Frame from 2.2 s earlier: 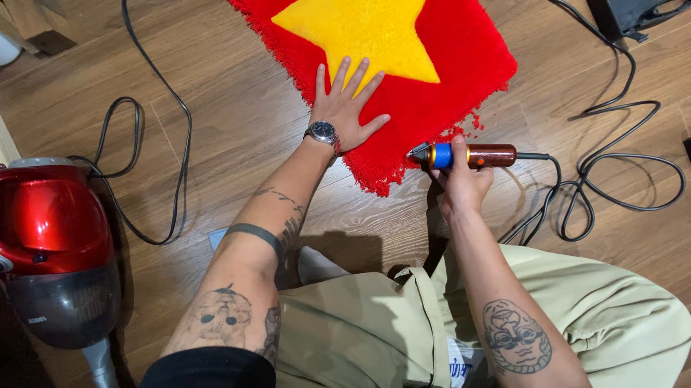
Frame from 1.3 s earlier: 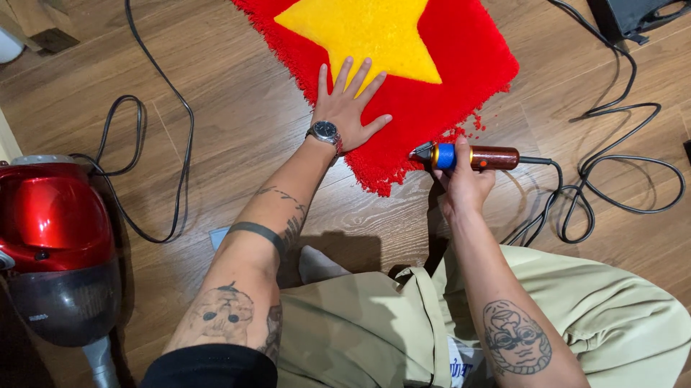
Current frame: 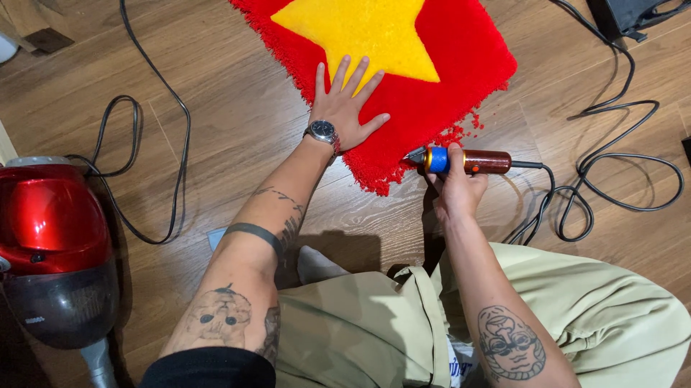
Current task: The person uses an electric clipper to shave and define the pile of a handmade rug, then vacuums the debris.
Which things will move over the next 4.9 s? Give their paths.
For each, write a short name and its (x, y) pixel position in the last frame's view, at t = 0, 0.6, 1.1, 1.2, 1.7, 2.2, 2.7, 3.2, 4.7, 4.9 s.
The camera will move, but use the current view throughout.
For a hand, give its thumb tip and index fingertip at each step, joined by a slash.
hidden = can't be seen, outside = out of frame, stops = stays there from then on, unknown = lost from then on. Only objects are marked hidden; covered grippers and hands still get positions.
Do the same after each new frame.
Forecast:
red and blue electric clipper: (458, 161) (467, 158) (449, 165) (461, 163) (555, 106) (582, 73) (584, 62) (583, 61) (577, 65) (574, 70)
left hand: (387, 117)/(379, 70) (388, 116)/(380, 70) (388, 115)/(380, 68) (389, 115)/(381, 67) (402, 105)/(390, 58) stops
right hand: (456, 145)/(458, 154) (469, 141)/(470, 149) (451, 149)/(455, 157) (462, 147)/(465, 155) (566, 87)/(564, 97) (591, 51)/(586, 67) (590, 41)/(585, 55) (587, 40)/(582, 54) (576, 48)/(577, 58) (578, 51)/(577, 61)

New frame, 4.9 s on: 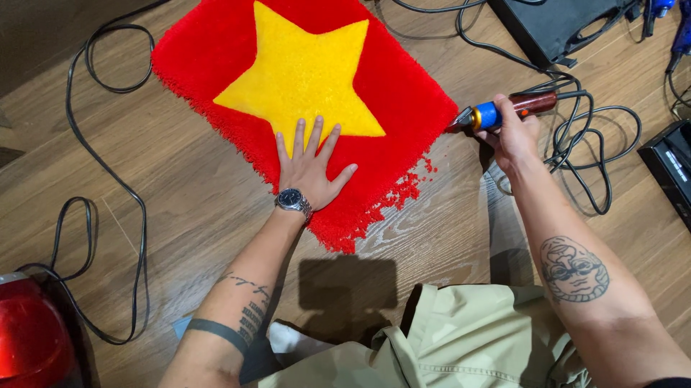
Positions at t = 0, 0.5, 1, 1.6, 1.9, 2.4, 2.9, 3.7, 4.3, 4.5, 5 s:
red and blue electric clipper: (503, 111) (509, 108) (505, 112) (509, 117) (508, 115) (503, 120) (496, 126) (501, 127) (486, 136) (484, 139) (475, 145)
right hand: (501, 96)/(504, 102) (508, 92)/(509, 100) (501, 97)/(503, 103) (508, 99)/(512, 107) (508, 98)/(513, 106) (501, 103)/(505, 112) (493, 109)/(498, 119) (499, 109)/(501, 119) (483, 119)/(486, 128) (480, 122)/(482, 131) (472, 128)/(475, 138)

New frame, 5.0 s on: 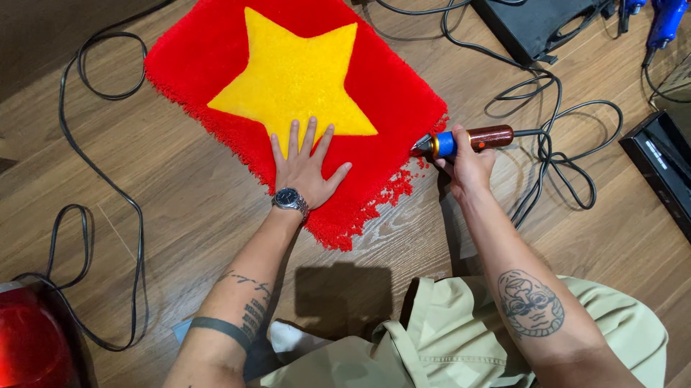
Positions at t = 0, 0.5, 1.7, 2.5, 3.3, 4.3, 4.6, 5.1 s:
red and blue electric clipper: (462, 141) (452, 152) (449, 162) (451, 168) (431, 181) (427, 187) (421, 195) (429, 192)
right hand: (458, 125)/(461, 135) (447, 137)/(448, 145) (445, 146)/(450, 154) (447, 152)/(450, 160) (428, 167)/(433, 172) (423, 172)/(430, 178) (417, 180)/(423, 186) (425, 176)/(433, 182)

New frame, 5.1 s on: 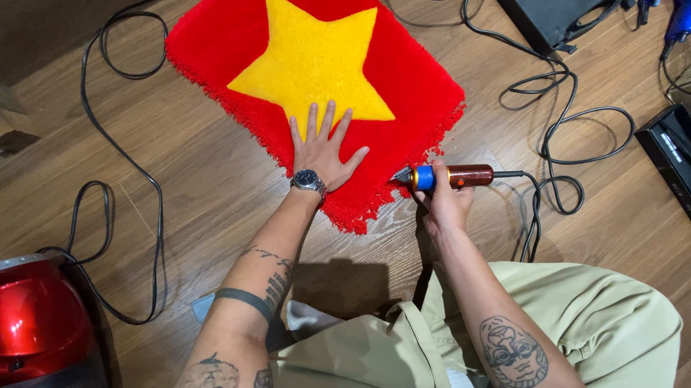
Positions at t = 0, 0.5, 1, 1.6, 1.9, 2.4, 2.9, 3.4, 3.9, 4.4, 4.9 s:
red and blue electric clipper: (443, 177) (429, 186) (431, 188) (416, 199) (409, 206) (404, 214) (394, 221) (444, 185) (439, 177) (431, 182) (436, 185)
left hand: (364, 150)/(348, 110) (364, 150)/(347, 110) (363, 150)/(347, 110) (362, 151)/(346, 111) (362, 152)/(344, 112) (361, 152)/(344, 112) (361, 153)/(343, 113) (369, 162)/(345, 113) stops
right hand: (439, 161)/(447, 167) (425, 170)/(430, 179) (426, 173)/(431, 182) (411, 185)/(417, 192) (404, 191)/(409, 198) (400, 200)/(409, 206) (391, 207)/(402, 214) (443, 166)/(450, 177) (431, 157)/(449, 169) (422, 161)/(440, 173) (428, 165)/(441, 175)

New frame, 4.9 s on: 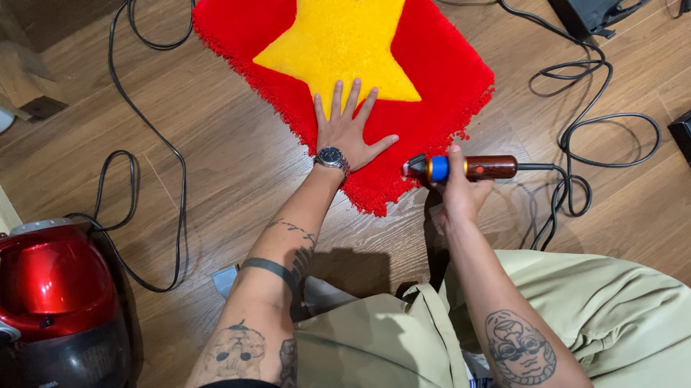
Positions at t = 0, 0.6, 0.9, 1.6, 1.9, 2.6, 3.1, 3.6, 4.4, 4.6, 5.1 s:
right hand: (455, 147)/(466, 159) (459, 150)/(461, 158) (455, 150)/(459, 157) (454, 153)/(456, 157) (447, 156)/(450, 161) (447, 157)/(451, 163) (459, 155)/(462, 159) (457, 152)/(460, 157) (451, 153)/(455, 157) stops

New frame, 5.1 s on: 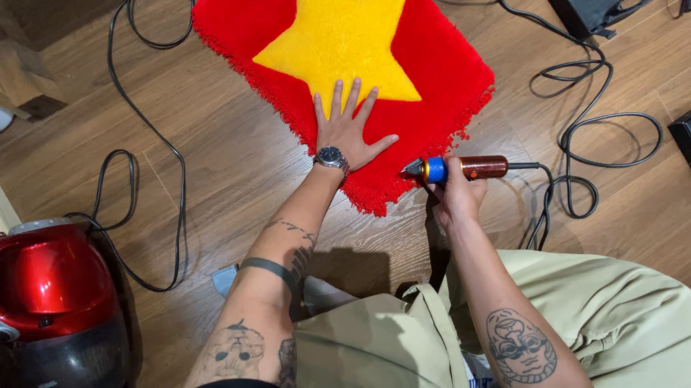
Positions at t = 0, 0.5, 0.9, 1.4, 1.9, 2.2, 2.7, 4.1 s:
red and blue electric clipper: (455, 168) (446, 174) (452, 171) (447, 175) (443, 178) (438, 182) (426, 191) (488, 159)
right hand: (451, 155)/(454, 160) (442, 161)/(443, 165) (447, 158)/(451, 162) (441, 162)/(447, 165) (438, 164)/(444, 167) (434, 167)/(439, 172) (420, 177)/(429, 183) (509, 143)/(493, 151)

